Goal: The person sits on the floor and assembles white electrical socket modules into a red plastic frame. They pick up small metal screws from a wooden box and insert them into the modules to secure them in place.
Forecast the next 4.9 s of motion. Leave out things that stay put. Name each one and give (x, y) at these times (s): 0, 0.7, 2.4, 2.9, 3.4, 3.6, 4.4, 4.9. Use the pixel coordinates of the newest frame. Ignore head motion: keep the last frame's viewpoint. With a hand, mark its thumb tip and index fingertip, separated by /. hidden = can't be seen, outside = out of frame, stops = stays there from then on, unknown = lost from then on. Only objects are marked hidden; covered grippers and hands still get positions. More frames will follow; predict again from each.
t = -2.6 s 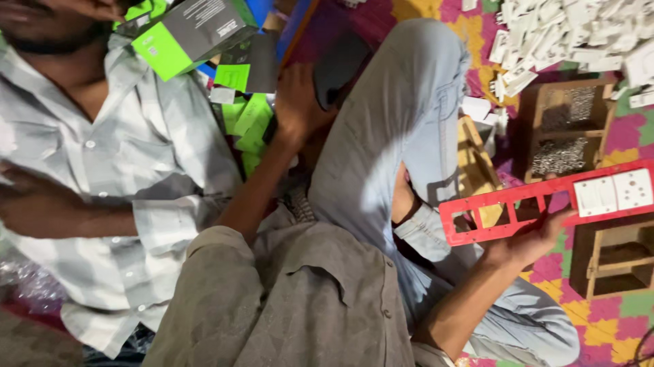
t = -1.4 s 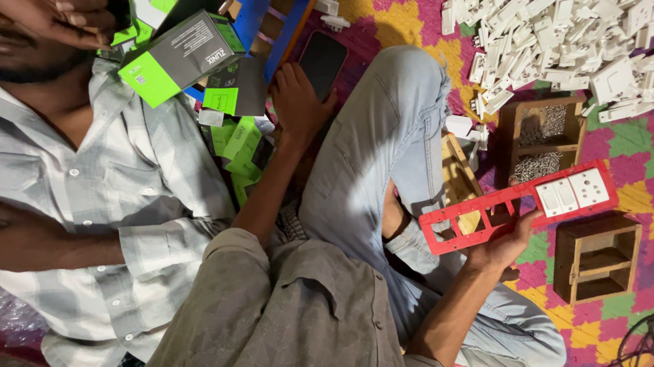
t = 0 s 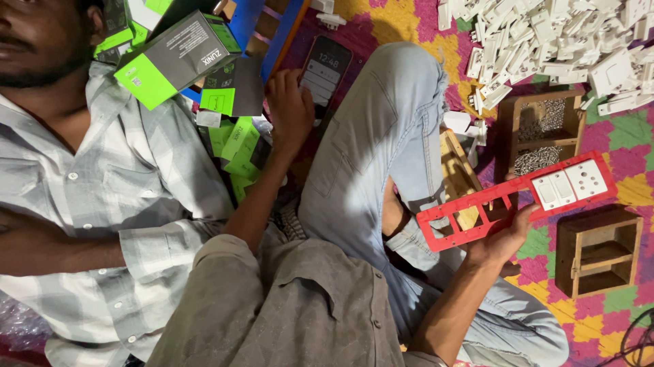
red plastic frame with white socket modules: (517, 202) (515, 201) (452, 187) (450, 184) (447, 183) (446, 182) (445, 178) (434, 180)
right hand: (540, 209)/(526, 182) (536, 207)/(527, 182) (481, 186)/(479, 168) (479, 183)/(476, 167) (475, 181)/(474, 166) (474, 182)/(473, 162) (431, 182)/(488, 165) (410, 187)/(467, 172)

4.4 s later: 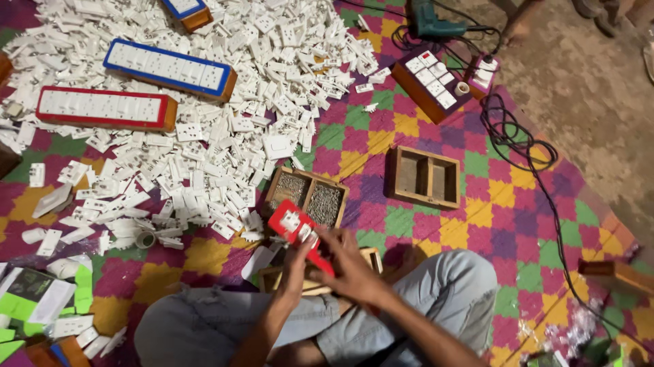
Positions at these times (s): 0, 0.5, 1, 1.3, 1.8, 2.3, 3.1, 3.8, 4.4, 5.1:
red plastic frame with white socket modules: (321, 257) (314, 272) (307, 275) (308, 274) (317, 259) (336, 230) (317, 241) (323, 241) (323, 247) (322, 256)
left hand: (308, 238)/(317, 228) (305, 252)/(316, 241) (298, 250)/(306, 244) (298, 247)/(305, 241) (299, 247)/(306, 240) (312, 241)/(319, 234) (300, 241)/(304, 233) (304, 230)/(316, 227) (308, 234)/(314, 226) (312, 237)/(309, 225)
right hand: (314, 277)/(318, 226) (307, 302)/(318, 243) (303, 303)/(310, 251) (303, 301)/(309, 252) (310, 277)/(323, 236) (324, 257)/(353, 219) (307, 269)/(337, 227) (312, 263)/(339, 222) (316, 267)/(332, 229) (318, 269)/(322, 245)

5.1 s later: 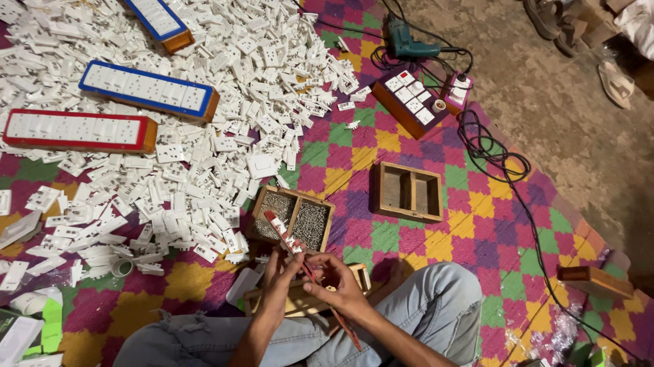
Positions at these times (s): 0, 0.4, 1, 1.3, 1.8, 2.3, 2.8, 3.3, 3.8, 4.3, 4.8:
left hand: (299, 256)/(296, 243) (300, 255)/(295, 240) (300, 256)/(294, 240) (301, 255)/(295, 240) (301, 256)/(297, 241) (299, 256)/(291, 241) (300, 256)/(295, 244) (288, 256)/(295, 241) (287, 255)/(297, 240) (272, 246)/(290, 241) (273, 245)/(281, 240)
right hand: (306, 289)/(309, 263) (305, 291)/(307, 266) (307, 290)/(311, 280) (305, 290)/(312, 280) (306, 290)/(311, 281) (304, 290)/(309, 281) (304, 291)/(308, 281) (298, 302)/(305, 281) (295, 307)/(305, 282) (299, 296)/(312, 276) (300, 295)/(312, 272)

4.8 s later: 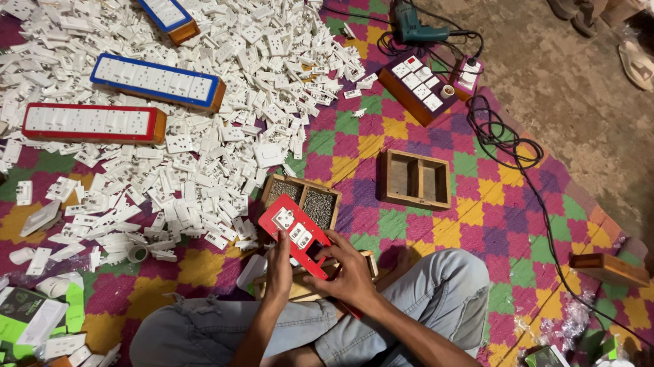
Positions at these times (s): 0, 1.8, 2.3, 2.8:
red plastic frame with white socket modules: (313, 253) (305, 262) (301, 264) (302, 272)
left hand: (282, 232)/(290, 229) (265, 227)/(297, 219) (262, 229)/(293, 221) (276, 230)/(288, 245)

